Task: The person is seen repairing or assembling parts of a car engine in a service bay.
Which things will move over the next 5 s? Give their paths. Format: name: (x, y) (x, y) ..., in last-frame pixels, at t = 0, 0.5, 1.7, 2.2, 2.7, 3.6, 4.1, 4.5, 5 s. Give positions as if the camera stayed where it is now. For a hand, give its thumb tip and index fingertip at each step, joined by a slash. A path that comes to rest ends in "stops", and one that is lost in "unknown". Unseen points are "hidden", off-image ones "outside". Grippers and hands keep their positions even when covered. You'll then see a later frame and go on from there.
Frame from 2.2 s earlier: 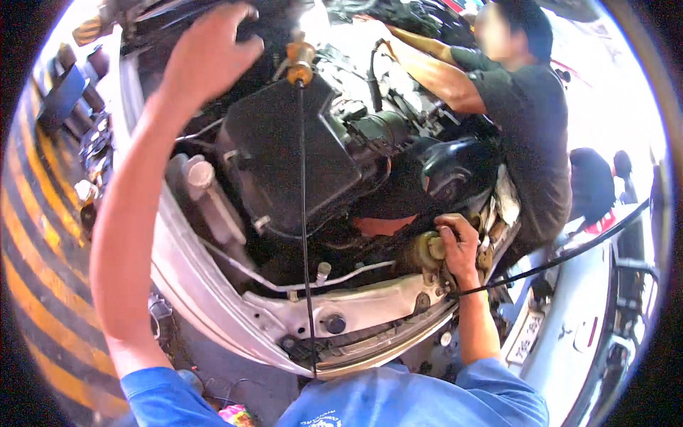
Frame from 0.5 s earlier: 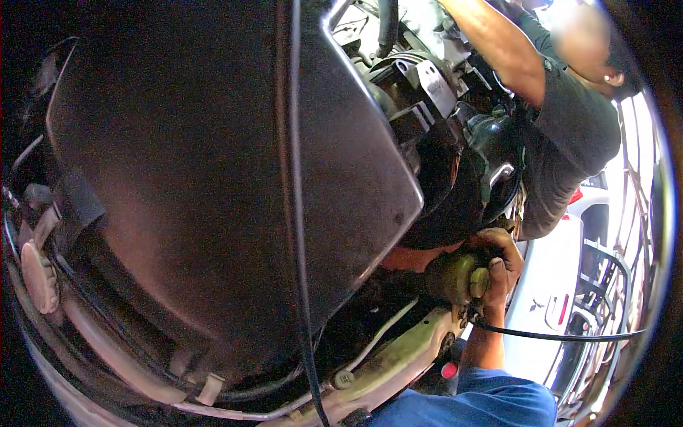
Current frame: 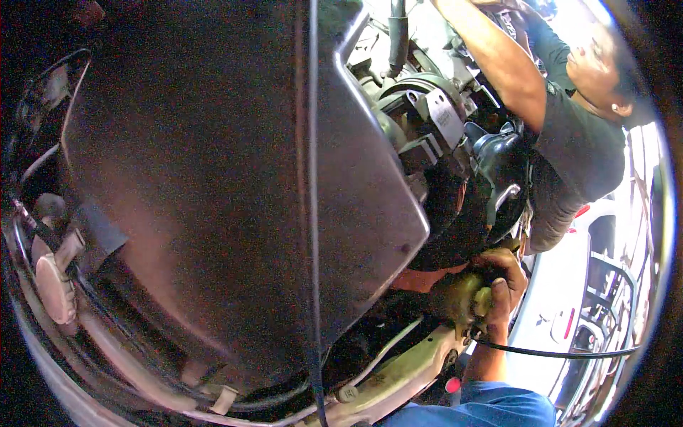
right hand: (495, 282)/(484, 259) (498, 283)/(487, 261) (474, 276)/(472, 256) (478, 275)/(475, 257) (474, 276)/(474, 256) (466, 275)/(468, 255) stops

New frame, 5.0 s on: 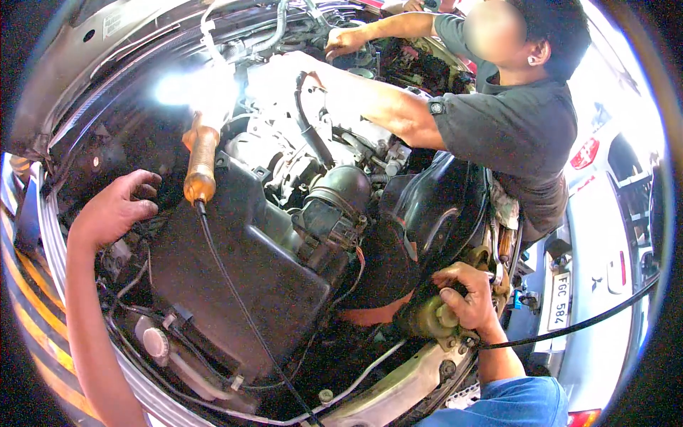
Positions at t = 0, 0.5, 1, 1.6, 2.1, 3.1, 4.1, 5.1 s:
right hand: (441, 293)/(439, 278) (442, 294)/(438, 278) (443, 294)/(439, 277) (447, 294)/(443, 279) (445, 295)/(442, 280) (445, 294)/(442, 280) (348, 155)/(351, 151) (310, 182)/(307, 180)

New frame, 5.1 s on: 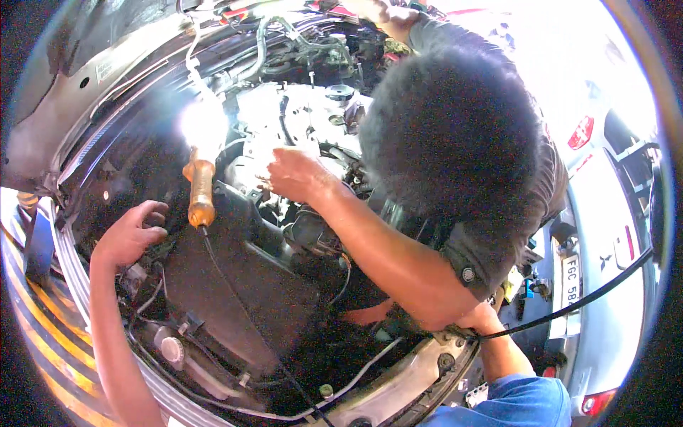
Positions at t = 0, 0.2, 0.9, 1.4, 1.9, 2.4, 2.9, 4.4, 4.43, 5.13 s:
left hand: (159, 238)/(159, 211) (158, 238)/(158, 210) (163, 224)/(165, 196) (160, 214)/(161, 188) (153, 221)/(156, 196) stops
right hand: (302, 198)/(300, 196) (429, 294)/(419, 281) (487, 290)/(489, 297) (494, 283)/(488, 283) (487, 289)/(482, 294) (485, 288)/(481, 291) stops

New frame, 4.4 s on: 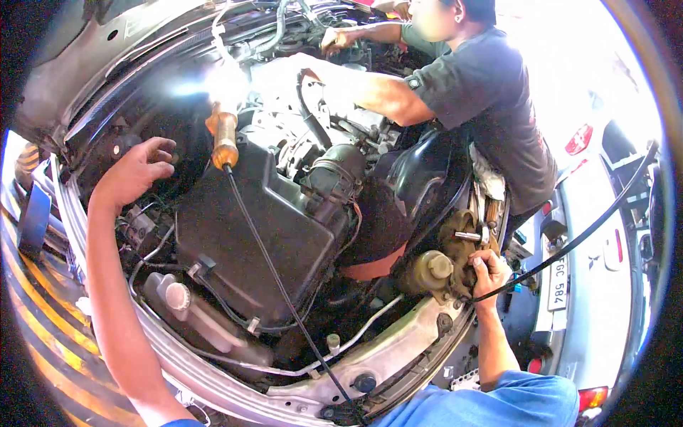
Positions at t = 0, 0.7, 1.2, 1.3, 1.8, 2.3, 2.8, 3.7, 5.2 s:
left hand: (168, 170)/(171, 147) (170, 170)/(171, 147) (169, 170)/(171, 147) (169, 169)/(171, 147) (170, 169)/(171, 146) (169, 170)/(171, 146) (169, 170)/(171, 145) (163, 159)/(163, 136) (143, 321)/(117, 339)
right hand: (476, 258)/(475, 260) (475, 256)/(473, 261) (474, 257)/(474, 261) (474, 257)/(473, 261) (475, 256)/(474, 261) (475, 256)/(474, 260) (475, 256)/(473, 260) (472, 253)/(471, 257) (480, 220)/(481, 212)

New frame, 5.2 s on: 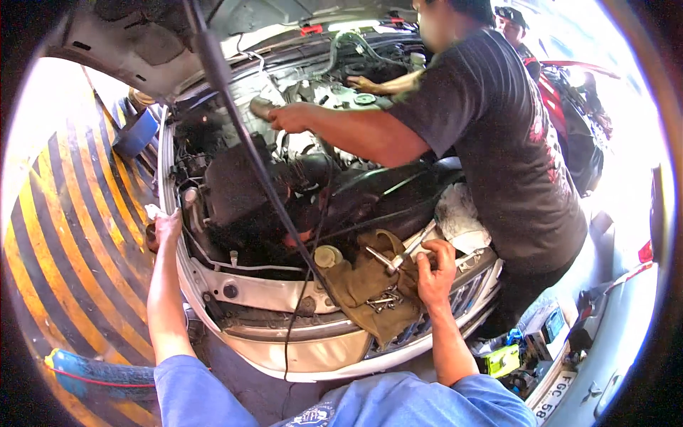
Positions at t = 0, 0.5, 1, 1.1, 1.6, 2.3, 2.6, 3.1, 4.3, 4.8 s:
right hand: (420, 256)/(426, 249) (416, 256)/(421, 248) (408, 255)/(413, 247) (410, 255)/(416, 249) (405, 254)/(410, 250) stops

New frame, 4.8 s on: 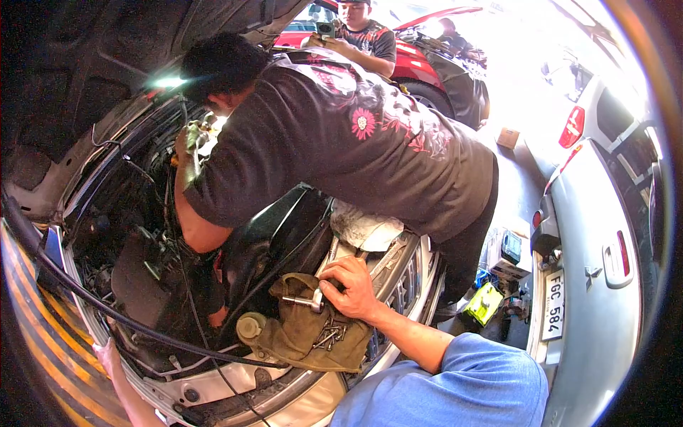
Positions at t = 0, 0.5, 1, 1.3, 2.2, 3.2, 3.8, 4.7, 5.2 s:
orange-handled corded work lamp: (190, 143) (190, 143) (190, 143) (190, 143) (190, 143) (190, 143) (142, 270) (120, 194) (125, 180)
left hand: (109, 338)/(98, 339) (108, 338)/(98, 339) (108, 337)/(97, 338) (107, 338)/(97, 339) (113, 335)/(102, 340) (109, 341)/(88, 342) (199, 297)/(146, 283) (126, 229)/(122, 213) (126, 205)/(130, 198)
right hand: (323, 284)/(325, 278) (323, 284)/(324, 279) (322, 284)/(324, 278) (321, 285)/(322, 278) (329, 280)/(329, 275) (328, 280)/(328, 275) (329, 283)/(327, 278) (257, 289)/(250, 277) (246, 282)/(242, 272)

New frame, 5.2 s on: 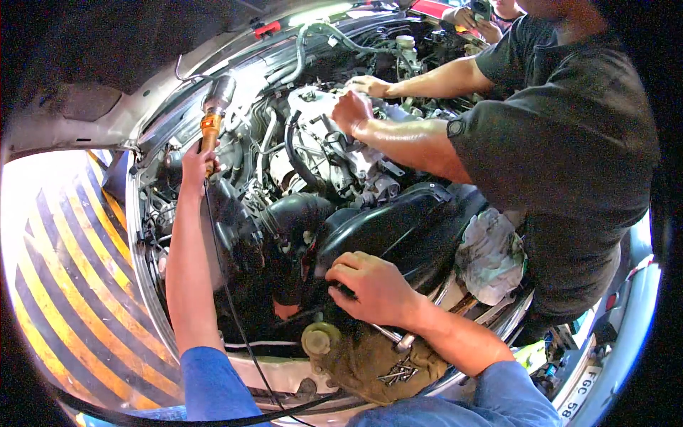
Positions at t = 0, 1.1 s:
right hand: (335, 291)/(335, 278) (339, 307)/(341, 294)

